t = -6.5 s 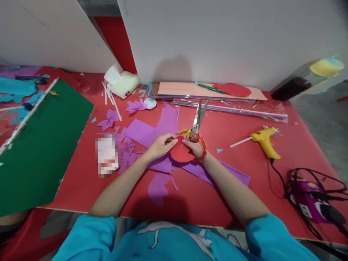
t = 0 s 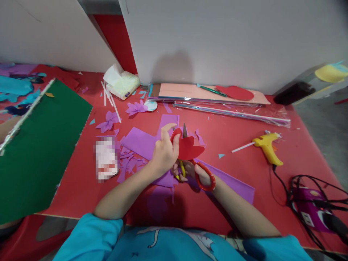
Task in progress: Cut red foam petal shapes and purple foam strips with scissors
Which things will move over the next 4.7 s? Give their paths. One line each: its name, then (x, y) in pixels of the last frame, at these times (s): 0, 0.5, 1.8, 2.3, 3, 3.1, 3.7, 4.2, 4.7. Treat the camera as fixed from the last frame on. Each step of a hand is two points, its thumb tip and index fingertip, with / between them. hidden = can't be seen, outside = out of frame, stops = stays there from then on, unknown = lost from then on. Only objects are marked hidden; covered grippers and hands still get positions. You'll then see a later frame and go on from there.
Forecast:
scissors with red and yellow handles: (187, 154) (186, 155) (185, 158) (184, 159) (183, 161) stops
left hand: (178, 135)/(175, 125) (177, 137)/(175, 132) (178, 138)/(176, 137) (178, 139)/(177, 137) stops
right hand: (195, 165)/(178, 171) (192, 168)/(181, 172) (191, 168)/(176, 172) (192, 168)/(179, 174) (191, 167)/(181, 174) stops

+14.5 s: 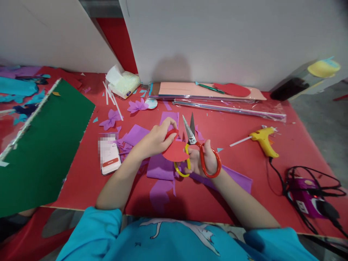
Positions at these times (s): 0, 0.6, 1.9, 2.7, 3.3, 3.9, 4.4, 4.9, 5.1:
scissors with red and yellow handles: (193, 141) (211, 139) (201, 122) (190, 117) stops
red petal template: (175, 149) (167, 153) (171, 156) (191, 151) (205, 144) stops
folded purple strip: (164, 149) (171, 142) (171, 142) (171, 142) (171, 142) (171, 142) (182, 132) (195, 127) (195, 127)
long flat purple strip: (188, 159) (188, 159) (190, 135) (190, 142) stops
purple petal cutout: (159, 196) (159, 196) (159, 196) (159, 196) (159, 196) (165, 182) (158, 168) (155, 173) (156, 171)
purple petal cutout: hidden hidden hidden (187, 156) (189, 157) (188, 164) (202, 143) (203, 147) (181, 178)
left hand: (173, 134)/(175, 130) (171, 140)/(179, 124) (177, 145)/(173, 138) (185, 137)/(181, 143) (194, 154)/(189, 152) (187, 198)/(192, 177) (177, 175)/(180, 158) (165, 156)/(163, 152) (164, 162)/(158, 154)
right hand: (208, 138)/(182, 157) (204, 144)/(210, 145) (196, 126)/(203, 120) (195, 143)/(195, 140) (192, 156)/(191, 147) (188, 158)/(182, 161) (208, 135)/(198, 136) (208, 141)/(204, 146) (180, 170)/(176, 175)

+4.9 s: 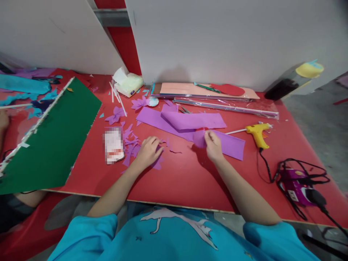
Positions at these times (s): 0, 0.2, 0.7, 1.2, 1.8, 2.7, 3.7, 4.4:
purple petal cutout: (155, 159) (156, 159) (158, 162) (161, 158) (165, 159) (167, 157) stops
purple petal cutout: (200, 139) (179, 166) (165, 153) (181, 142) (182, 149) (181, 149) (183, 151) (181, 148)
left hand: (164, 148)/(162, 145) (163, 153)/(158, 147) (163, 156)/(157, 144) (164, 153)/(166, 154) (165, 153)/(165, 151) (166, 158)/(171, 149) stops
right hand: (204, 133)/(200, 139) (177, 158)/(175, 164) (159, 147)/(155, 149) (187, 141)/(186, 133) (191, 148)/(188, 145) (183, 158)/(178, 152) (185, 153)/(184, 141) (183, 157)/(178, 153)

